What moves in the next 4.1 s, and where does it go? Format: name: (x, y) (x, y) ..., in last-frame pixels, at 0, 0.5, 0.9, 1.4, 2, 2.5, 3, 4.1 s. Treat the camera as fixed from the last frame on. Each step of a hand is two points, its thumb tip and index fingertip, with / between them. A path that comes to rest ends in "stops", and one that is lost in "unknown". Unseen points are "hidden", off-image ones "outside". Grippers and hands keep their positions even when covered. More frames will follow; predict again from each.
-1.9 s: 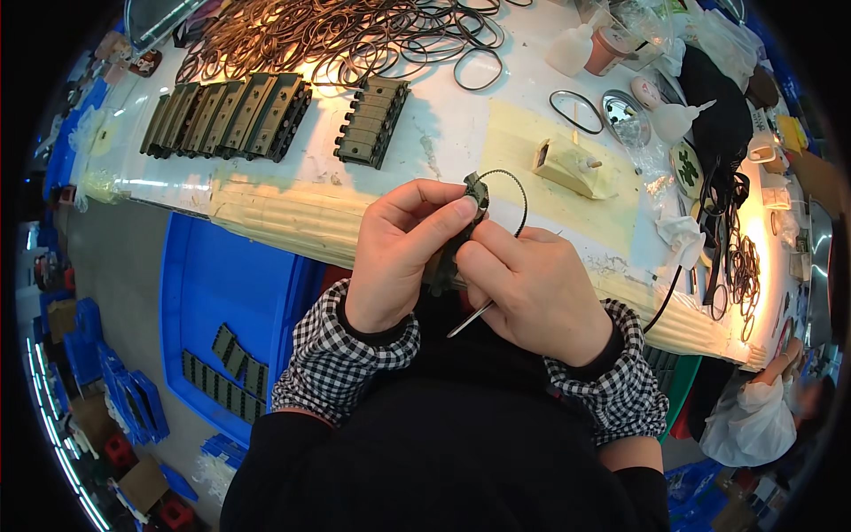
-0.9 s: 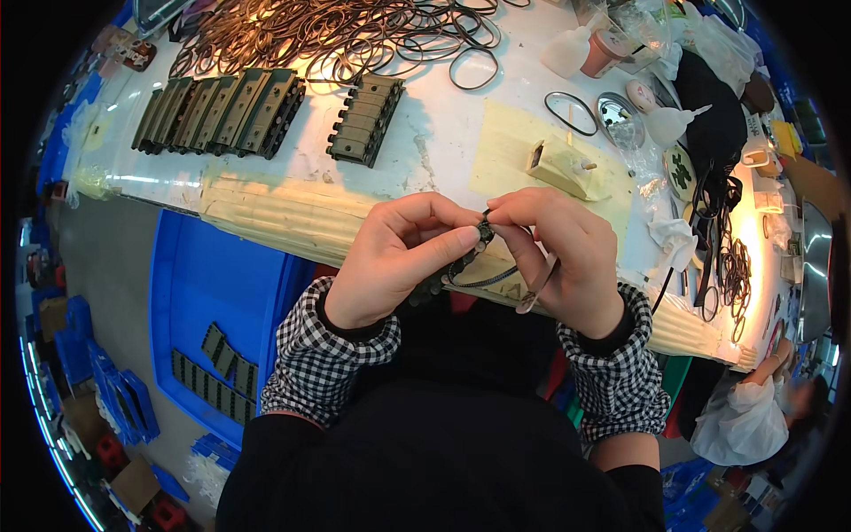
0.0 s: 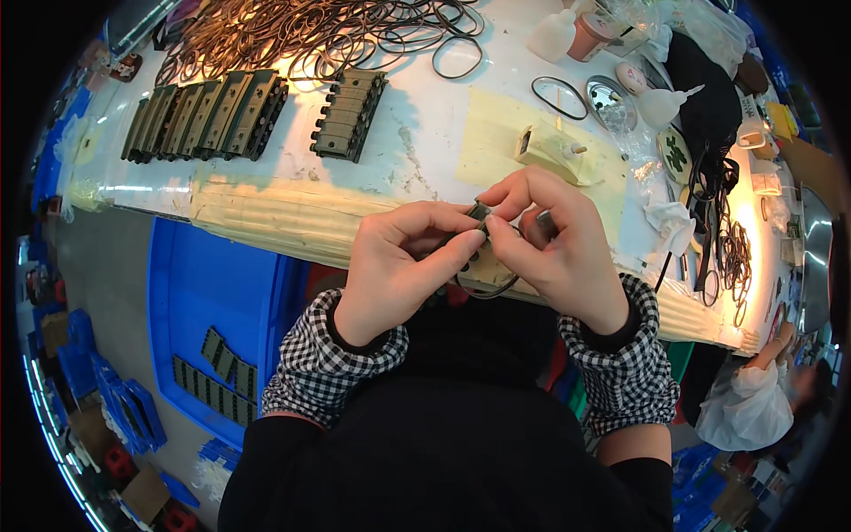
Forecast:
olive green toy tank chassis: (463, 246) (461, 244) (457, 248) (466, 246) (473, 248) (475, 250) (476, 250) (466, 222)
black rubber track loop: (492, 291) (489, 276) (483, 272) (491, 271) (494, 275) (498, 284) (493, 280) (459, 265)
metal tweezers: (547, 223) (554, 248) (519, 282) (539, 272) (536, 285) (546, 287) (540, 298) (524, 293)
left hand: (474, 240)/(477, 228) (466, 233)/(470, 221) (470, 236)/(469, 220) (468, 244)/(468, 237) (473, 263)/(472, 248) (474, 265)/(472, 251) (479, 269)/(478, 256) (469, 236)/(462, 219)
right hand: (496, 228)/(502, 219) (496, 221)/(496, 204) (486, 221)/(495, 209) (494, 229)/(498, 213) (497, 244)/(500, 230) (502, 246)/(502, 231) (499, 249)/(505, 238) (486, 236)/(488, 221)

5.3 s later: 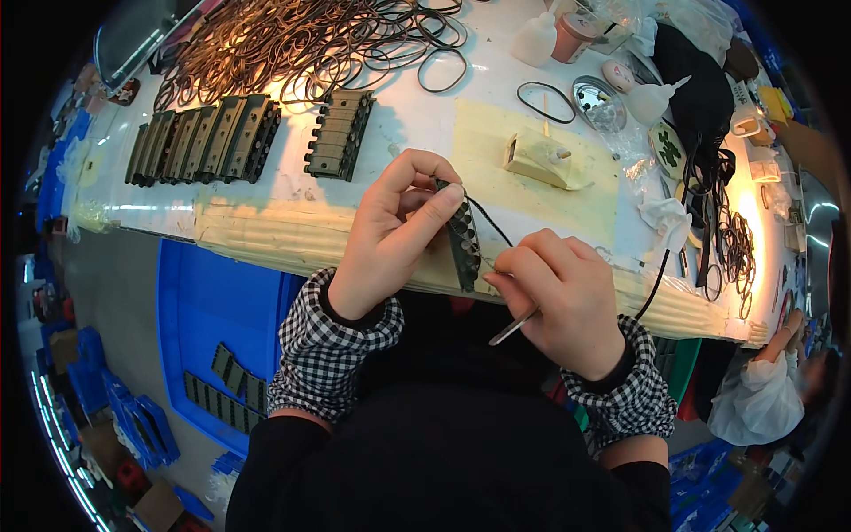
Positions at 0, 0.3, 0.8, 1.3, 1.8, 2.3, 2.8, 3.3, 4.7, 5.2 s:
black rubber track loop: (487, 222) (485, 230) (482, 233) (474, 235) (466, 236) stops
metal tweezers: (519, 322) (519, 344) (532, 312) (513, 324) (497, 363) (478, 361) (504, 356) (503, 363) (521, 350) (529, 346)
right hand: (492, 283)/(497, 269) (488, 291)/(488, 277) (487, 289)/(495, 278) (482, 294)/(490, 285) (494, 326)/(479, 295) (483, 312)/(468, 289) (508, 311)/(489, 283) (497, 308)/(493, 294) (489, 325)/(497, 304) (496, 321)/(500, 303)

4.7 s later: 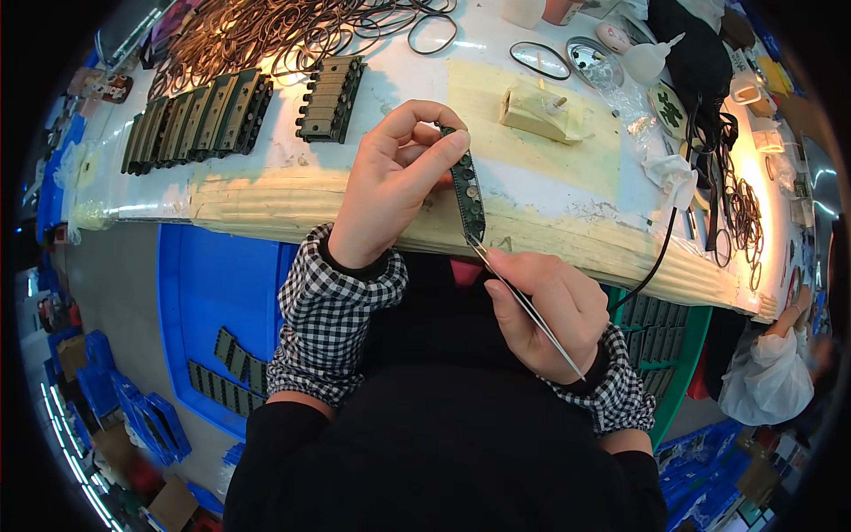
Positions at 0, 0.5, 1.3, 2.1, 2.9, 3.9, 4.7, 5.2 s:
olive green toy tank chassis: (465, 186) (466, 187) (466, 187) (467, 188) (467, 191) (463, 191) (464, 211) (465, 221)
black rubber track loop: (461, 192) (462, 192) (462, 192) (463, 193) (464, 197) (457, 196) (479, 215) (464, 233)
metal tweezers: (527, 306) (535, 301) (521, 320) (536, 327) (551, 294) (528, 230) (575, 206) (570, 220)
left hand: (464, 139)/(462, 130) (460, 142)/(461, 129) (460, 142)/(462, 129) (461, 144)/(463, 130) (461, 144)/(462, 131) (461, 145)/(461, 135) (458, 188)/(447, 145) (489, 241)/(480, 209)
right hand: (491, 281)/(498, 255) (498, 275)/(501, 254) (484, 277)/(491, 263) (490, 313)/(497, 277) (497, 286)/(505, 266) (483, 241)/(498, 229) (530, 193)/(530, 162) (518, 224)/(524, 207)

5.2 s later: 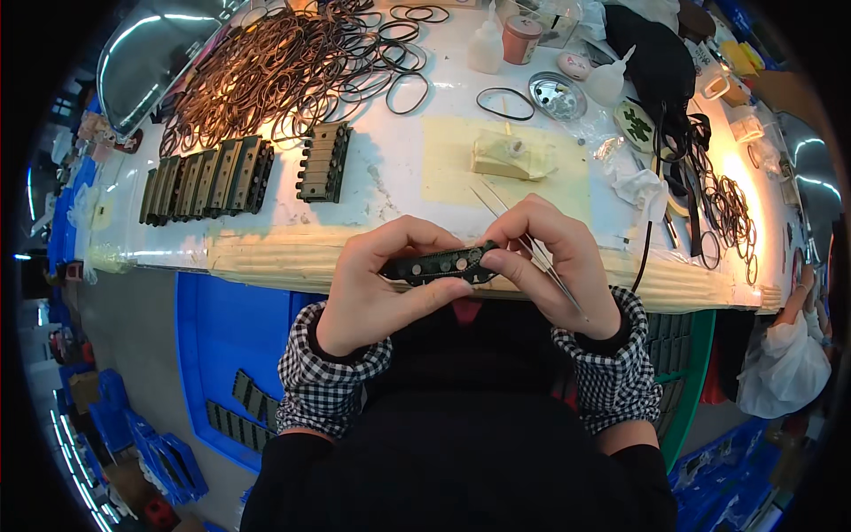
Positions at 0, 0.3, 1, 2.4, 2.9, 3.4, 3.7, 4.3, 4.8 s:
olive green toy tank chassis: (441, 265) (448, 265) (460, 269) (469, 263) (472, 265) (476, 266) (478, 266) (476, 261) (478, 259)
black rubber track loop: (441, 275) (448, 272) (462, 274) hidden hidden hidden hidden hidden hidden
metal tweezers: (535, 253) (526, 260) (520, 269) (557, 291) (561, 286) (561, 298) (559, 311) (563, 289) (545, 315)
left hand: (463, 280)/(453, 253) (456, 273)/(453, 249) (459, 278)/(457, 258) (473, 271)/(460, 258) (471, 273)/(461, 260) (475, 276)/(467, 259) (483, 273)/(472, 254) (473, 272)/(472, 253) (473, 273)/(472, 255)
right hand: (488, 262)/(492, 246) (485, 269)/(486, 249) (489, 269)/(483, 251) (512, 291)/(514, 262) (513, 281)/(511, 259) (510, 285)/(505, 265) (511, 291)/(502, 275) (517, 271)/(516, 257) (504, 283)/(507, 268)

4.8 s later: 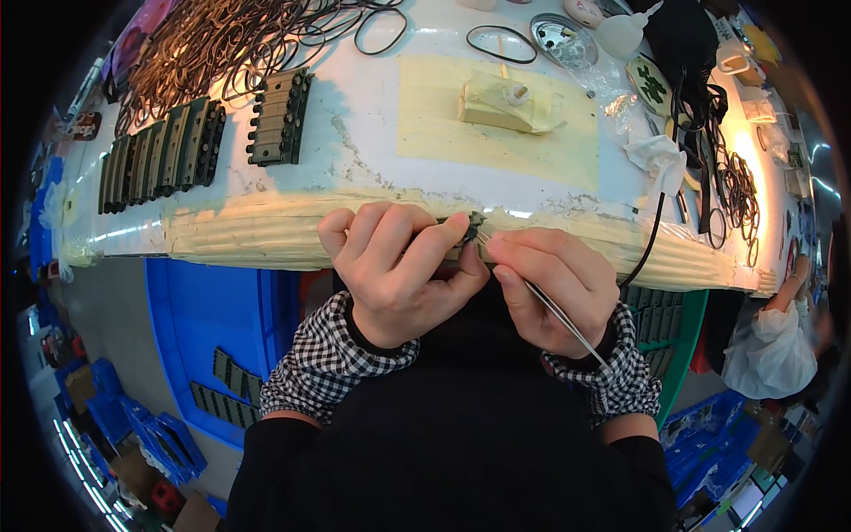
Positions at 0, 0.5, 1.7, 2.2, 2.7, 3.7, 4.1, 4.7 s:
olive green toy tank chassis: (467, 229) (449, 131) (460, 143) (458, 145) (459, 146) (459, 144) (459, 144) (442, 158)
metal tweezers: (548, 303) (571, 133) (581, 128) (579, 134) (580, 131) (577, 137) (615, 129) (630, 144)
thin glue applicator needle: (520, 93) (520, 93) (501, 119) (499, 124) (498, 119) (499, 124) (536, 99) (564, 87)
left hand: (460, 244)/(459, 225) (439, 148)/(438, 121) (450, 164)/(448, 134) (450, 164)/(445, 134) (449, 165)/(447, 136) (448, 164)/(446, 135) (444, 165)/(446, 134) (401, 147)/(403, 125)
right hand: (499, 262)/(503, 245) (536, 112)/(547, 86) (533, 85)/(517, 95) (528, 95)/(517, 103) (531, 89)/(518, 95) (525, 99)/(516, 105) (570, 79)/(555, 83) (575, 99)/(592, 88)

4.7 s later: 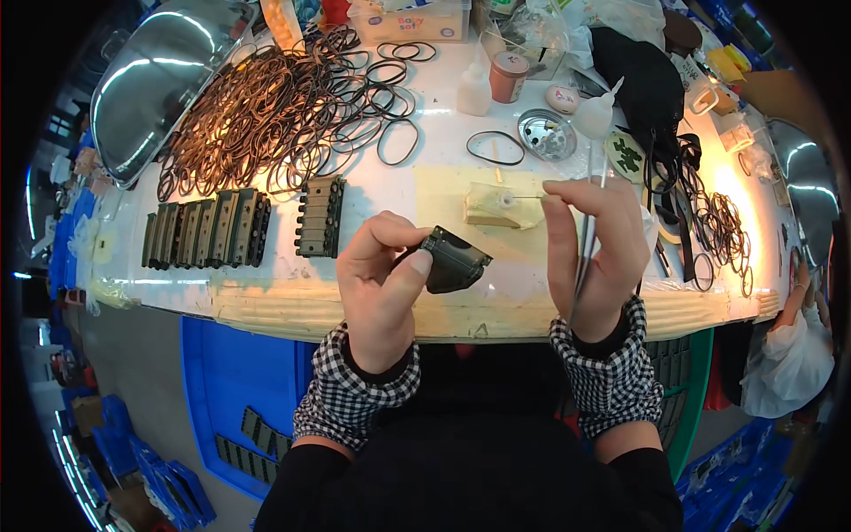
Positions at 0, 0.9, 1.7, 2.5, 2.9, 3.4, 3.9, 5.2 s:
olive green toy tank chassis: (449, 261) (475, 289) (474, 286) (458, 272) (464, 279) (469, 272) (464, 253) (461, 273)
metal tweezers: (588, 233) (568, 272) (598, 257) (529, 275) (528, 277) (534, 271) (527, 255) (573, 281)
thin glue applicator needle: (535, 197) (499, 252) (515, 236) (511, 188) stops
left hand: (420, 253)/(421, 237) (442, 260)/(455, 261) (440, 264)/(453, 258) (451, 284)/(447, 265) (456, 290)/(453, 272) (467, 283)/(464, 264) (455, 274)/(460, 249) (461, 285)/(453, 269)
right hand: (545, 203)/(555, 194) (501, 250)/(514, 242) (548, 218)/(549, 214) (491, 271)/(492, 242) (487, 279)/(491, 255) (490, 275)/(494, 246) (488, 257)/(489, 234) (507, 291)/(507, 260)

